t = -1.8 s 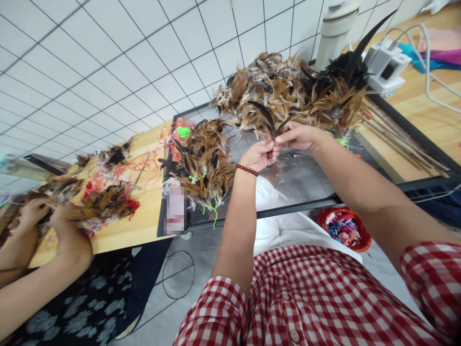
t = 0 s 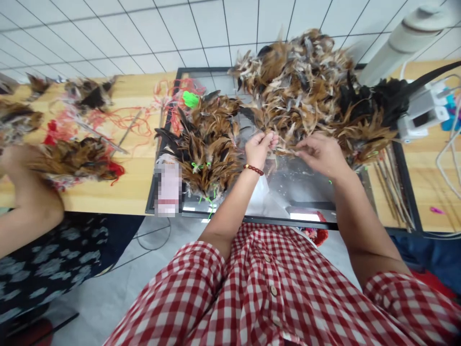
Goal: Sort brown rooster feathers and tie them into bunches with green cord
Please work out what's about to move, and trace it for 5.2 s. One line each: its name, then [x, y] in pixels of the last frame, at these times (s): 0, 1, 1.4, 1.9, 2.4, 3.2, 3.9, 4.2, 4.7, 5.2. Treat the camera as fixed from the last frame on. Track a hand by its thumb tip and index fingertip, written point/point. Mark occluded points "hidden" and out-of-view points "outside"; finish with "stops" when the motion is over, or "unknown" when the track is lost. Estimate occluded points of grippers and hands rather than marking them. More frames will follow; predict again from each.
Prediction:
small bunch of brown and black feathers: [261, 125] [279, 125] [260, 119] [272, 134] [253, 128] [269, 132] [269, 132] [265, 128] [245, 122] [273, 127]
left hand: [271, 133]/[272, 134] [285, 141]/[282, 149] [269, 134]/[269, 139] [280, 136]/[281, 141] [262, 129]/[263, 134] [277, 143]/[279, 146] [276, 139]/[278, 141] [270, 135]/[271, 137] [261, 130]/[263, 133] [278, 143]/[277, 148]
right hand: [297, 152]/[294, 149] [297, 150]/[295, 150] [285, 162]/[283, 165] [282, 150]/[284, 141] [285, 139]/[288, 140] [295, 142]/[289, 146] [284, 144]/[285, 127] [283, 141]/[285, 126] [289, 136]/[284, 138] [282, 142]/[284, 145]

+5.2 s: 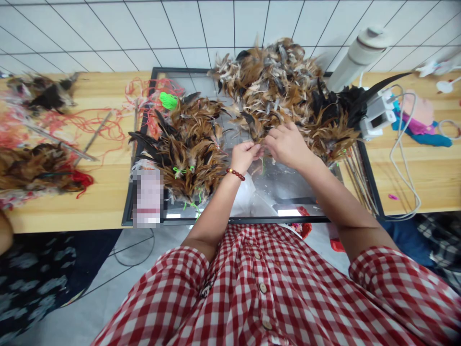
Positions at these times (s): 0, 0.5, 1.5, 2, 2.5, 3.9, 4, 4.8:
small bunch of brown and black feathers: [255, 130] [231, 124] [247, 126] [253, 128] [236, 123] [249, 130] [249, 131] [275, 138]
left hand: [261, 145]/[260, 150] [245, 132]/[246, 137] [254, 140]/[255, 145] [260, 145]/[259, 149] [250, 135]/[248, 142] [259, 141]/[260, 143] [260, 142]/[260, 142] [273, 150]/[269, 155]
right hand: [264, 144]/[266, 146] [261, 141]/[261, 141] [260, 144]/[257, 145] [262, 143]/[260, 146] [264, 147]/[261, 149] [260, 147]/[266, 133] [256, 153]/[263, 137] [267, 151]/[266, 149]

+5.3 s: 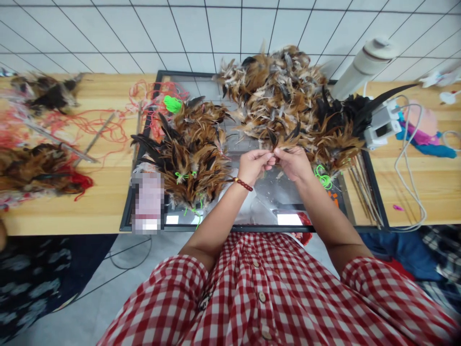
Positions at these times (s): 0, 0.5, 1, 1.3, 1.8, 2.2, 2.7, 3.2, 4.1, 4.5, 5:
small bunch of brown and black feathers: [284, 142] [267, 156] [264, 159] [267, 158] [272, 165] [272, 168] [273, 170] [267, 173] [264, 177] [267, 170] [269, 177]
left hand: [271, 154]/[270, 153] [267, 154]/[268, 153] [272, 144]/[274, 150] [271, 143]/[271, 154] [282, 152]/[274, 169] [285, 158]/[278, 169] [280, 154]/[281, 169] [281, 149]/[275, 163] [279, 149]/[274, 164] [281, 154]/[275, 166] [287, 155]/[281, 167]
right hand: [276, 148]/[277, 147] [271, 155]/[267, 157] [264, 158]/[271, 171] [279, 148]/[277, 146] [275, 152]/[269, 149] [275, 158]/[269, 154] [279, 156]/[277, 161] [281, 149]/[268, 148] [279, 153]/[269, 147] [276, 155]/[273, 155] [281, 154]/[279, 156]

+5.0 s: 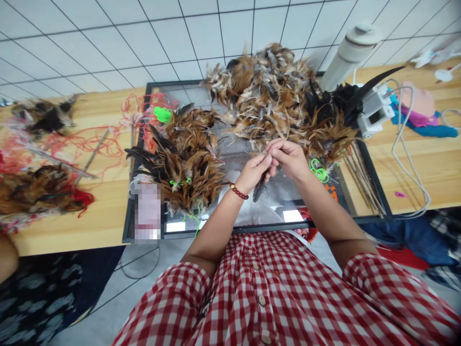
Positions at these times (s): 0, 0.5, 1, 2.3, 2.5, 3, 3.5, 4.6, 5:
small bunch of brown and black feathers: [261, 177] [248, 168] [247, 169] [260, 162] [256, 163] [257, 163] [256, 169] [260, 175] [262, 176]
left hand: [276, 153]/[273, 165] [255, 141]/[254, 152] [250, 141]/[250, 150] [264, 150]/[264, 160] [259, 147]/[259, 159] [263, 146]/[261, 160] [259, 150]/[262, 157] [270, 148]/[268, 161] [274, 151]/[270, 165]
right hand: [270, 152]/[269, 155] [271, 147]/[272, 149] [267, 156]/[267, 157] [276, 145]/[277, 147] [279, 145]/[281, 148] [278, 142]/[278, 145] [275, 161]/[277, 164] [268, 154]/[258, 148] [268, 154]/[262, 151]

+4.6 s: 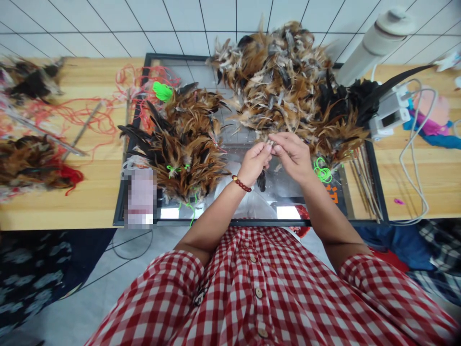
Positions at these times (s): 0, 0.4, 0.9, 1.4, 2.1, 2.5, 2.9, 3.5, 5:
small bunch of brown and black feathers: [264, 168] [265, 170] [254, 160] [260, 163] [260, 159] [263, 167] [265, 165] [234, 152] [262, 164]
left hand: [277, 141]/[273, 155] [281, 145]/[275, 159] [261, 133]/[261, 147] [266, 141]/[263, 150] [262, 145]/[261, 150] [269, 146]/[270, 154] [279, 145]/[273, 161] [223, 127]/[231, 134] [276, 140]/[270, 157]
right hand: [275, 147]/[265, 139] [275, 147]/[268, 143] [273, 148]/[272, 147] [284, 144]/[277, 146] [272, 147]/[271, 140] [277, 144]/[277, 148] [274, 144]/[274, 148] [259, 169]/[257, 171] [275, 146]/[265, 137]

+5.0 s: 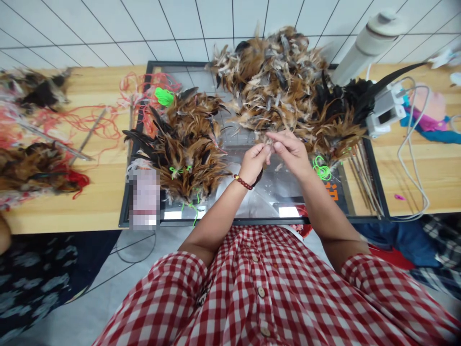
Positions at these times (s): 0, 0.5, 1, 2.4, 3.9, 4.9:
small bunch of brown and black feathers: [262, 163] [262, 165] [266, 159] [262, 155] [237, 131] [228, 119]
left hand: [275, 140]/[269, 157] [272, 136]/[267, 154] [277, 142]/[271, 157] [268, 138]/[265, 149] [239, 113]/[242, 125] [230, 115]/[235, 125]
right hand: [274, 145]/[264, 137] [270, 151]/[262, 137] [272, 145]/[273, 147] [274, 149]/[278, 153] [272, 131]/[268, 128] [268, 129]/[264, 125]

